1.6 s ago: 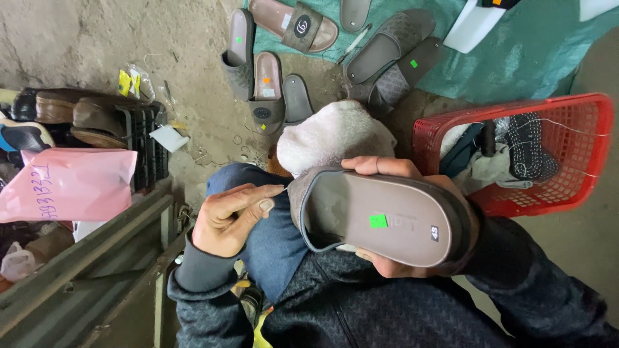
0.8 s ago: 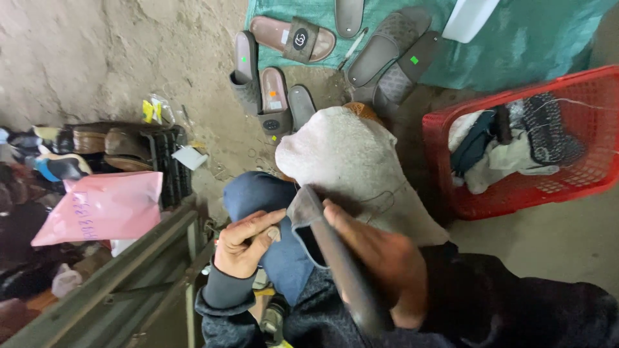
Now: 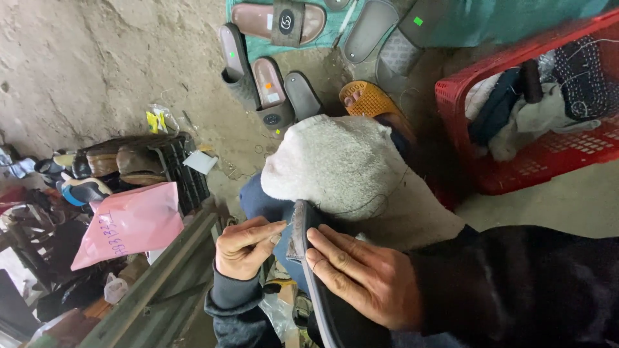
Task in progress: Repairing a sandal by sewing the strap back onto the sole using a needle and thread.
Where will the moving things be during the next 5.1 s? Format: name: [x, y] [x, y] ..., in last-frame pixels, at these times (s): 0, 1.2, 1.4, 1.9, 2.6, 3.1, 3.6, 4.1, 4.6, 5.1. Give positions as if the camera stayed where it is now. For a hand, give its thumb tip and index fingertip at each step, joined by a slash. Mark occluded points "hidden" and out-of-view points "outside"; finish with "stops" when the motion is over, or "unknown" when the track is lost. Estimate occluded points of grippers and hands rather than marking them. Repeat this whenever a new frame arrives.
grey-brown slide sandal: [317, 278] [330, 289] [327, 294] [331, 279] [338, 271] [341, 269] [341, 266] [343, 266] [329, 277] [341, 267]
sewing awl: [269, 234] [280, 266] [277, 272] [283, 257] [294, 250] [295, 247] [286, 252] [274, 255] [247, 265] [246, 267]
thin black thread: [368, 205] [347, 212] [335, 236] [324, 250] [326, 232] hidden hidden hidden hidden hidden
left hand: [277, 234]/[283, 222] [288, 261]/[294, 255] [283, 266]/[291, 256] [284, 261]/[291, 250] [304, 254]/[299, 246] [308, 255]/[293, 247] [308, 252]/[280, 254] [311, 260]/[267, 259] [269, 262]/[244, 272] [265, 276]/[254, 261]
right hand: [324, 261]/[305, 252] [414, 218]/[381, 197] [345, 205]/[333, 198] [359, 244]/[355, 252] [339, 232]/[325, 227] [350, 200]/[297, 230] [342, 242]/[317, 235] [346, 245]/[309, 233] [290, 229]/[276, 227] [262, 225]/[273, 223]

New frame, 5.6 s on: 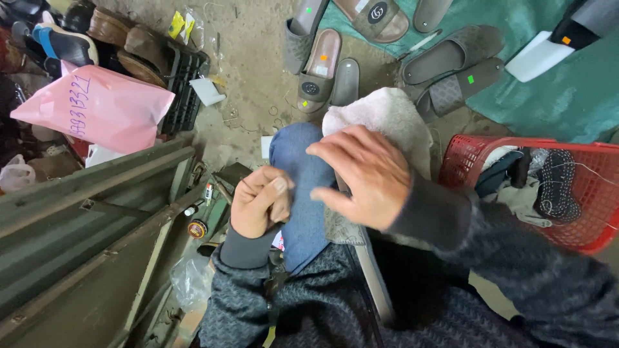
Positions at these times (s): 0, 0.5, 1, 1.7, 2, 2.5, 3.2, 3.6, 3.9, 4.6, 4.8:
grey-brown slide sandal: [360, 240] [357, 243] [363, 244] [361, 247] [415, 231] [455, 236] [468, 235] [375, 231] [363, 231] [363, 231] [364, 236]
sewing awl: [276, 205] [271, 205] [287, 203] [312, 200] [329, 170] [356, 170] [348, 174] [272, 201] [270, 200] [269, 191] [263, 208]
thin black thread: hidden hidden hidden hidden hidden hidden hidden hidden [311, 181] [413, 201] [413, 201]
left hand: [284, 183]/[293, 182] [278, 179]/[274, 195] [298, 193]/[301, 199] [325, 187]/[331, 181] [347, 171]/[349, 165] [375, 169]/[385, 159] [362, 178]/[366, 177] [287, 189]/[290, 186] [283, 198]/[287, 189] [283, 193]/[271, 179] [268, 214]/[260, 186]
right hand: [317, 191]/[310, 154] [354, 222]/[353, 183] [420, 186]/[420, 219] [378, 254]/[348, 257] [387, 260]/[408, 189] [422, 267]/[460, 194] [445, 276]/[471, 194] [386, 248]/[379, 222] [409, 223]/[423, 200] [408, 242]/[391, 231] [369, 266]/[370, 231]

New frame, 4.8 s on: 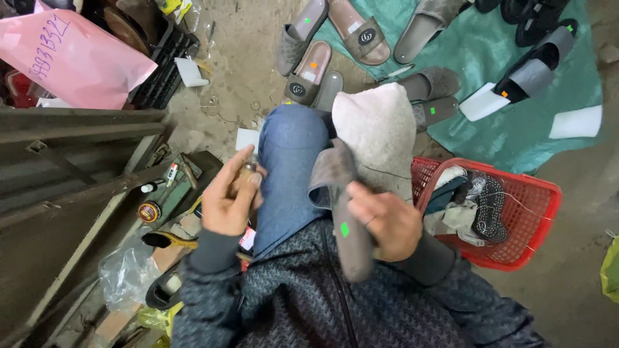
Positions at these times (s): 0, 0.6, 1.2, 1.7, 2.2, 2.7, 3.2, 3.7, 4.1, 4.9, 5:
grey-brown slide sandal: [343, 211] [393, 209] [406, 194] [413, 191] [414, 189] [343, 218] [334, 224] [348, 215] [345, 209] [286, 222] [291, 220]
sewing awl: [250, 172] [332, 184] hidden hidden hidden [297, 190] [281, 185] [294, 167] [287, 169] [265, 182] [269, 183]
thin black thread: [385, 173] [385, 173] [385, 173] [385, 173] [385, 173] [385, 173] [385, 173] [385, 173] [385, 173] [385, 175] [373, 184]
left hand: [254, 178]/[250, 150] [326, 198]/[344, 179] [352, 153]/[342, 169] [353, 151]/[342, 164] [355, 161]/[354, 162] [300, 201]/[301, 175] [295, 192]/[298, 175] [312, 171]/[299, 173] [302, 172]/[302, 162] [274, 179]/[283, 170] [275, 181]/[283, 171]
right hand: [347, 235]/[353, 201] [374, 234]/[415, 179] [382, 221]/[423, 160] [386, 215]/[424, 156] [385, 214]/[426, 154] [350, 249]/[356, 192] [353, 247]/[348, 195] [359, 217]/[356, 182] [358, 210]/[352, 179] [345, 222]/[348, 206] [388, 186]/[390, 181]

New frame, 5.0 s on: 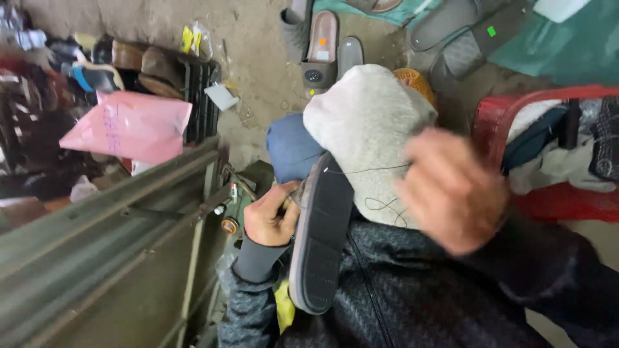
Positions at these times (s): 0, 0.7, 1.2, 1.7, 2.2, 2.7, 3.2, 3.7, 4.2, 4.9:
grey-brown slide sandal: [320, 232] [337, 232] [335, 233] [334, 215] [333, 222] [328, 222] [339, 219] [314, 239] stops
sewing awl: [285, 205] [296, 208] [299, 213] [299, 197] [292, 205] [286, 224] [284, 239] [284, 237] [291, 222] [312, 261]
thin black thread: [382, 189] [376, 203] [370, 194] [384, 205] [376, 207] [352, 185] [330, 165] [310, 146] [372, 143] [331, 210]
left hand: [291, 200]/[297, 187] [308, 201]/[308, 189] [305, 203]/[306, 182] [300, 190]/[300, 174] [304, 197]/[288, 184] [311, 222]/[281, 219] [305, 236]/[278, 234] [302, 229]/[283, 226] [304, 211]/[305, 204] [319, 238]/[311, 262]
right hand: [397, 189]/[399, 182] [362, 191]/[345, 190] [351, 186]/[334, 169] [364, 158]/[343, 162] [352, 165]/[346, 174] [341, 172]/[338, 172] [365, 187]/[347, 190] [319, 220]/[307, 211] [332, 313]/[316, 242] [330, 284]/[320, 235]

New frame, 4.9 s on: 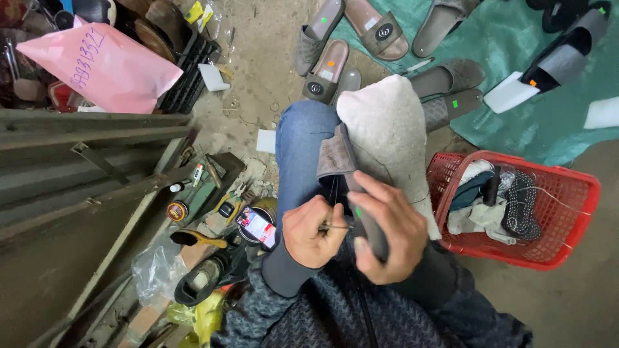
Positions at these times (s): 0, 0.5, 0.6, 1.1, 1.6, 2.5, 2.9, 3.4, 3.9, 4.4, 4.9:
grey-brown slide sandal: [354, 191] [384, 171] [385, 170] [380, 164] [375, 163] [379, 168] [386, 168] [364, 193] [365, 201] stops
sewing awl: [325, 227] [327, 206] [327, 201] [330, 179] [304, 152] [299, 184] [371, 217] [320, 211] [290, 217] [329, 237] [291, 217]
thin black thread: [335, 193] [406, 224] hidden hidden hidden hidden [405, 219] [423, 186] [338, 188] [341, 202] [402, 161]
left hand: [339, 205]/[322, 228] [388, 214]/[390, 210] [390, 215]/[392, 209] [342, 179]/[350, 170] [318, 149]/[313, 131] [324, 176]/[332, 168] [399, 210]/[402, 207] [344, 204]/[343, 212] [310, 204]/[300, 222] [345, 215]/[321, 235] [313, 201]/[306, 214]
right hand: [359, 238]/[352, 195] [440, 195]/[433, 187] [429, 201]/[418, 196] [392, 215]/[390, 208] [388, 188]/[388, 209] [399, 198]/[391, 191] [418, 220]/[427, 200] [362, 259]/[379, 219] [371, 167]/[379, 176] [479, 154]/[481, 173] [425, 209]/[444, 175]

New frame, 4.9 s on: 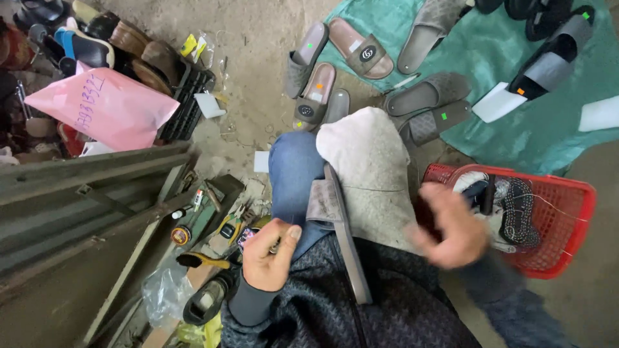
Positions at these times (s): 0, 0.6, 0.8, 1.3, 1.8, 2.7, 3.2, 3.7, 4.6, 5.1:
grey-brown slide sandal: [341, 232] [382, 212] [385, 214] [391, 213] [396, 208] [407, 197] [412, 196] [379, 215] [366, 215] [363, 213]
sewing awl: [275, 246] [299, 225] [334, 227] [337, 198] [342, 184] hidden hidden hidden [287, 190] [294, 189]
thin black thread: [375, 189] hidden hidden hidden hidden hidden hidden [406, 190] stops
left hand: [294, 230]/[289, 242] [292, 254]/[293, 224] [319, 253]/[329, 225] [341, 213]/[357, 185] [346, 202]/[360, 177] [350, 186]/[357, 173] [354, 189]/[363, 174] [333, 215]/[338, 190] [303, 189]/[300, 185] [307, 193]/[302, 185]
right hand: [411, 226]/[427, 194] [368, 238]/[413, 182] [374, 236]/[418, 185] [380, 242]/[421, 190] [394, 211]/[422, 187] [391, 226]/[428, 170] [394, 224]/[434, 160] [367, 249]/[382, 194] [352, 213]/[347, 195] [348, 213]/[345, 193]

